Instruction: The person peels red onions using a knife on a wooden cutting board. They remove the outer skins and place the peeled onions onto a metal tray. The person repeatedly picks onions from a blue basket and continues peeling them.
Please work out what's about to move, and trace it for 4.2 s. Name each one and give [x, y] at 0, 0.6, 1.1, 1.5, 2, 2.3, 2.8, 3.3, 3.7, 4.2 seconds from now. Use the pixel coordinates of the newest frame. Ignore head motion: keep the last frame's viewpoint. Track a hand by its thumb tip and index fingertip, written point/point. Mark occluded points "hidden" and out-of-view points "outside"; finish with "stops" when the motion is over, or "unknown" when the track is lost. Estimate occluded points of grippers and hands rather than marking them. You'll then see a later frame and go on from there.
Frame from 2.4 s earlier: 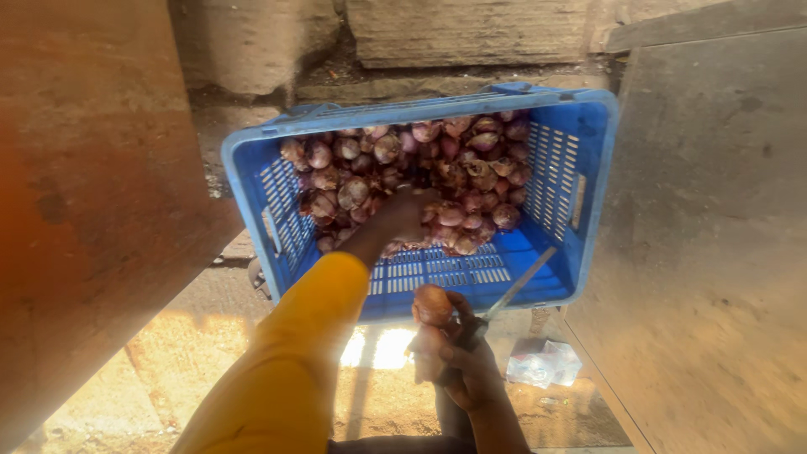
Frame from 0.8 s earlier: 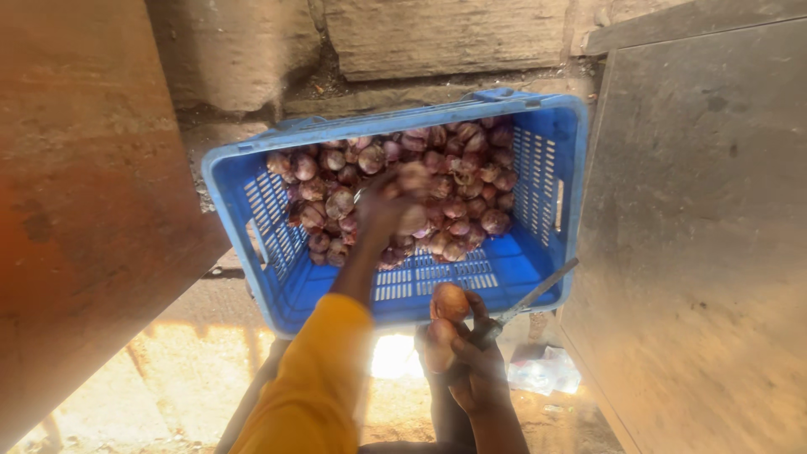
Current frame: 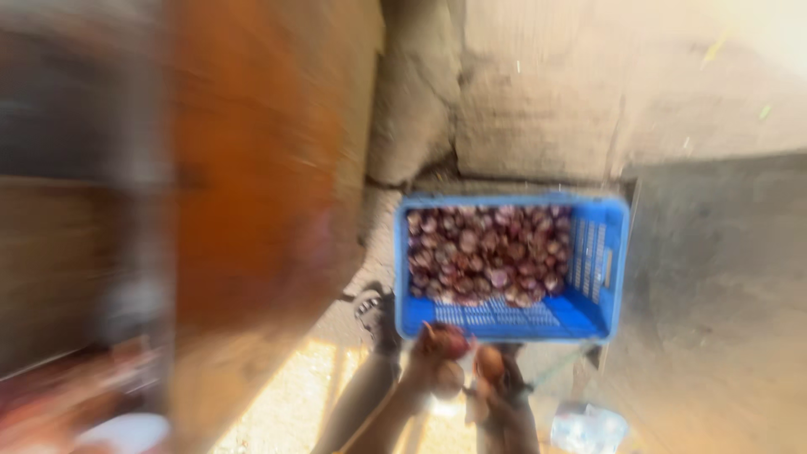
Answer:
kitchen knife with dark handle: [545, 372] [201, 74] [173, 55] [274, 360] [251, 326] [209, 313] [109, 189] [83, 271] [149, 321] [155, 243]
large purple-red onion: [450, 342] outside outside outside stops
orange-brown onion: [489, 364] outside outside stops
pale pink onion: [414, 350] [34, 287] [88, 191] [114, 144] [137, 104] [35, 103] [53, 218] [26, 226] outside outside
left hand: [443, 332]/[450, 327] outside outside [132, 107]/[131, 40] [190, 127]/[149, 20] [67, 131]/outside [70, 268]/[35, 181] [53, 270]/[7, 199] [12, 258]/outside [15, 299]/[21, 201]
right hand: [485, 392]/[500, 349] [27, 264]/[43, 132] [114, 160]/[160, 137] [234, 433]/[249, 423] [208, 407]/[223, 387] [172, 382]/[181, 362] [103, 290]/[150, 292] [77, 374]/[131, 327] [130, 351]/[145, 324] [139, 330]/[182, 316]

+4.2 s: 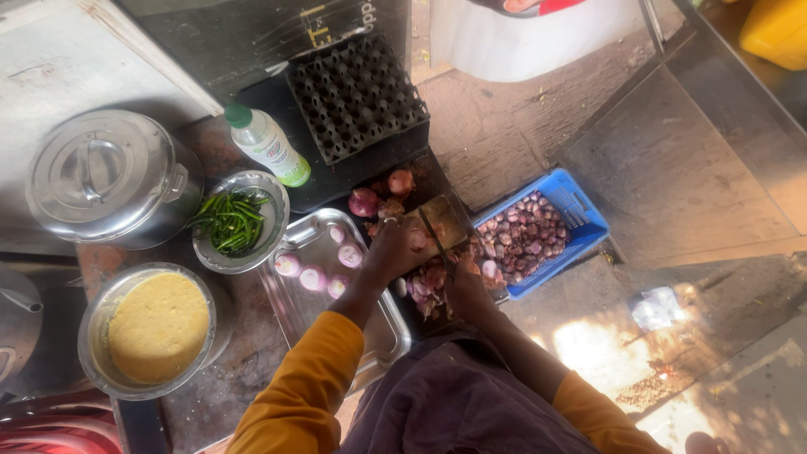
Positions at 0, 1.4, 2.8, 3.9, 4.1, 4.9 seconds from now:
kitchen knife with dark handle: [435, 240] [434, 251] [414, 240] [413, 230] [415, 226] [444, 213]
pale pink onion: [411, 241] [402, 249] [416, 257] stops
left hand: [429, 254]/[416, 226] [412, 268]/[403, 239] [425, 267]/[413, 244] [417, 258]/[417, 239] [420, 256]/[421, 239] [419, 267]/[419, 239]
right hand: [447, 273]/[453, 267] [441, 286]/[449, 275] [444, 276]/[447, 265] [434, 267]/[446, 264] [434, 263]/[446, 260] [453, 259]/[458, 252]

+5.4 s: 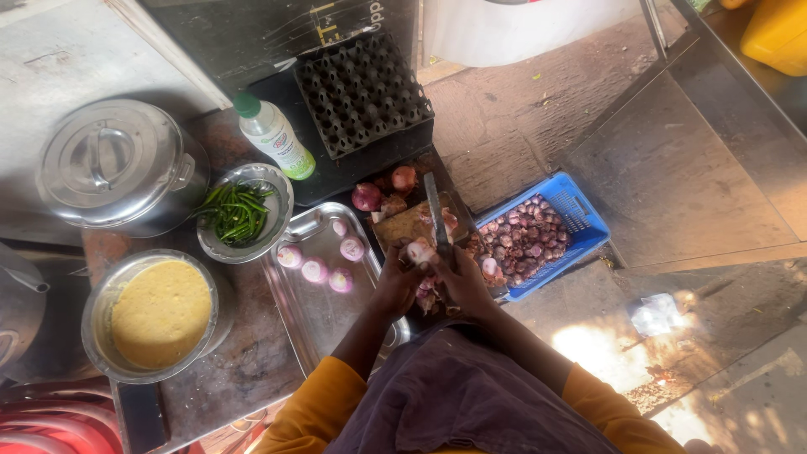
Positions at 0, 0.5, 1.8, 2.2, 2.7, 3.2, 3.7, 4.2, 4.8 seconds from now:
kitchen knife with dark handle: [438, 218] [403, 234] [426, 238] [423, 236] [430, 227] [440, 226] [444, 225] [444, 221] [398, 193]
pale pink onion: [419, 252] [403, 247] [415, 249] [416, 252] [417, 261] [429, 273] [430, 274] [437, 277] [371, 249]
left hand: [426, 263]/[417, 241] [410, 249]/[402, 227] [422, 260]/[408, 241] [417, 260]/[416, 235] [410, 265]/[419, 242] [433, 292]/[425, 253] [420, 276]/[426, 256] [418, 271]/[415, 258] [411, 276]/[411, 262]
right hand: [435, 262]/[437, 264] [428, 264]/[433, 257] [440, 267]/[443, 265] [438, 265]/[446, 266] [443, 261]/[445, 254] [439, 269]/[439, 269] [448, 273]/[433, 263] [450, 276]/[435, 265] [405, 233]/[405, 238]

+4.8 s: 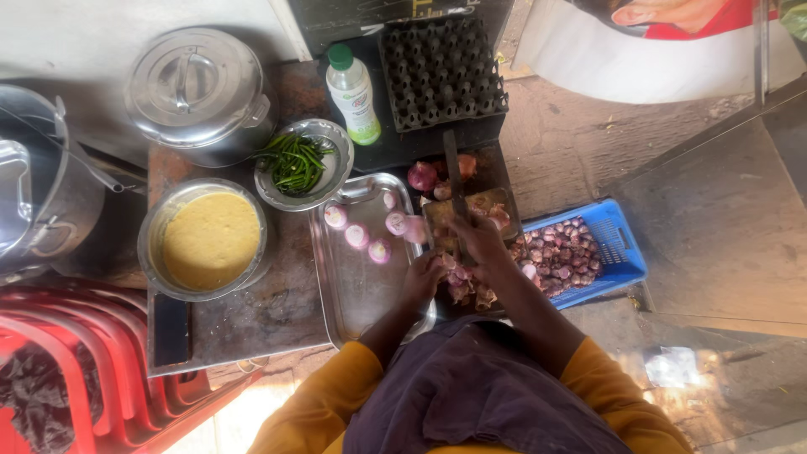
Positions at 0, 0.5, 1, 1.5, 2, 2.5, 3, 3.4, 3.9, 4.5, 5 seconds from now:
kitchen knife with dark handle: [455, 179] [468, 218] [469, 224] [464, 221] [492, 229] [467, 221] [470, 219] [467, 227] [486, 237] [460, 228] [455, 221]
pale pink onion: [415, 228] [377, 229] stops
pink onion half: [440, 264] [452, 255] [463, 239] [461, 236] [459, 229] [446, 231] [460, 229] [454, 228] stops
left hand: [446, 264]/[448, 250] [453, 262]/[454, 246] [456, 243]/[461, 225] [469, 244]/[467, 229] [456, 234]/[456, 226] [448, 225]/[446, 217] [470, 228]/[465, 221] [466, 232]/[460, 217] [454, 248]/[456, 226] [450, 236]/[456, 222] [460, 244]/[460, 220]
right hand: [452, 220]/[451, 225] [471, 261]/[473, 259] [480, 269]/[484, 262] [478, 258]/[486, 255] [496, 249]/[497, 248] [473, 256]/[480, 253] [476, 249]/[481, 252] [476, 255]/[484, 249] [483, 271]/[493, 269] [469, 271]/[477, 267] [469, 265]/[481, 259]

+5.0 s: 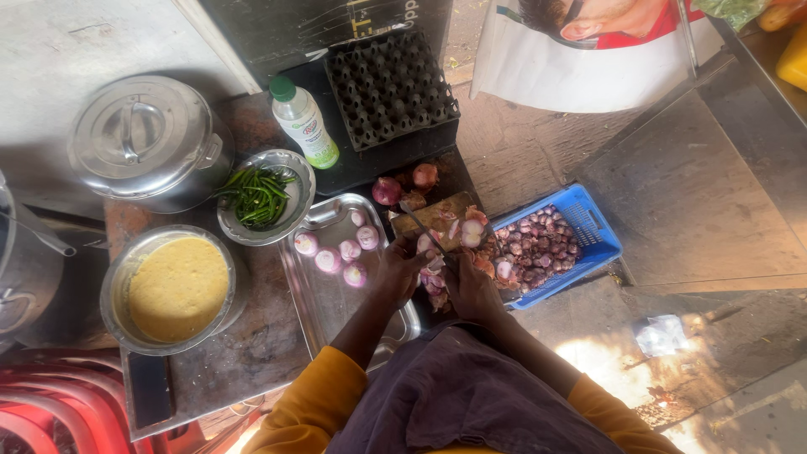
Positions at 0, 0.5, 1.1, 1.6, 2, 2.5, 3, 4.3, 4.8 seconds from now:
kitchen knife with dark handle: [425, 231] [428, 225] [446, 217] [440, 219] [447, 216] [463, 208] [447, 212] [462, 208] [478, 202]
pink onion half: [425, 243] [428, 239] [429, 246] [439, 258] [439, 259] [441, 263] [442, 262] [444, 266] [431, 265]
left hand: [433, 253]/[429, 229] [432, 245]/[431, 226] [431, 251]/[430, 238] [438, 264]/[438, 250] [442, 266]/[440, 250] [447, 269]/[448, 250] [453, 266]/[447, 253] [436, 264]/[442, 245] [417, 258]/[434, 249]
right hand: [445, 271]/[455, 264] [445, 267]/[460, 261] [447, 262]/[452, 254] [451, 262]/[457, 254] [452, 261]/[457, 259] [457, 261]/[457, 259] [456, 265]/[459, 259] [453, 258]/[455, 252] [455, 254]/[466, 248]

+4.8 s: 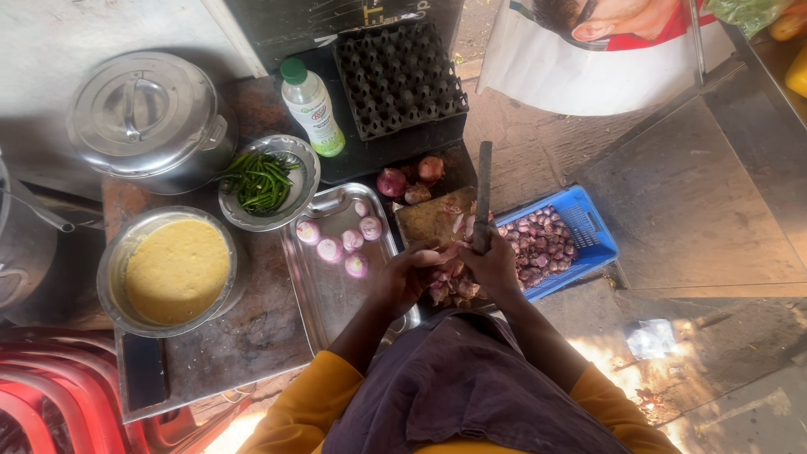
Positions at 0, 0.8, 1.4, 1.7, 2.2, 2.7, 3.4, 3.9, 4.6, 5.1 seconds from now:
kitchen knife with dark handle: [483, 198] [492, 217] [465, 269] [494, 249] [479, 256] [434, 215] [440, 255] [455, 242] [433, 219] [437, 249]
large purple-red onion: [392, 183] [392, 183] [392, 183] [424, 197] [431, 234] [425, 228] [422, 228] [418, 225] [427, 234] [425, 233]
pink onion half: [434, 259] [364, 210] stops
left hand: [420, 251]/[437, 243] [387, 222]/[379, 218] [410, 187]/[381, 161] [430, 205]/[431, 188] [443, 258]/[430, 222] [439, 243]/[421, 212] [434, 243]/[416, 212] [429, 243]/[423, 201] [442, 248]/[427, 219] [419, 243]/[415, 232]
right hand: [458, 249]/[469, 243] [477, 258]/[478, 261] [486, 308]/[489, 293] [500, 261]/[505, 260] [494, 291]/[495, 287] [445, 248]/[452, 247] [441, 277]/[451, 267] [461, 269]/[468, 271] [447, 258]/[458, 255] [439, 270]/[455, 258]

